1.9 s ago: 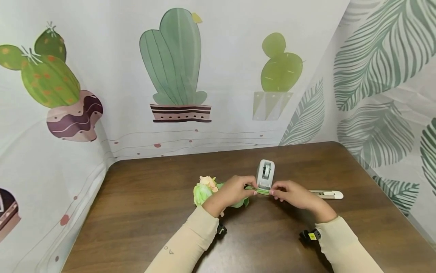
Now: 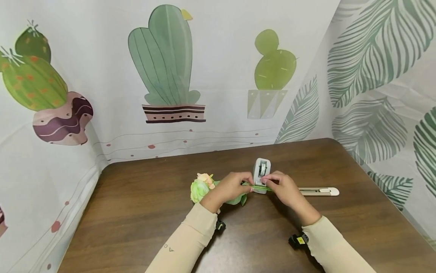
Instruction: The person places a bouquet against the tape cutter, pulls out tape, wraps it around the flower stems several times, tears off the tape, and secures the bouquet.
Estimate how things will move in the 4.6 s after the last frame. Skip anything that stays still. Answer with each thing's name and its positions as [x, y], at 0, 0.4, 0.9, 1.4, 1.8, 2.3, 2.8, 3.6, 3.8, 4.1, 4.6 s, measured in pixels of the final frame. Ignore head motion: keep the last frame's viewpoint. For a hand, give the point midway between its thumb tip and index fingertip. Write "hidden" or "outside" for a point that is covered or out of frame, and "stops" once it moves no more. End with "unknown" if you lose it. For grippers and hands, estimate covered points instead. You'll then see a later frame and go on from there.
right hand: [258, 180] [257, 179] [260, 178] [262, 178] [262, 178] [260, 180] [260, 182] [259, 187] [259, 188] stops

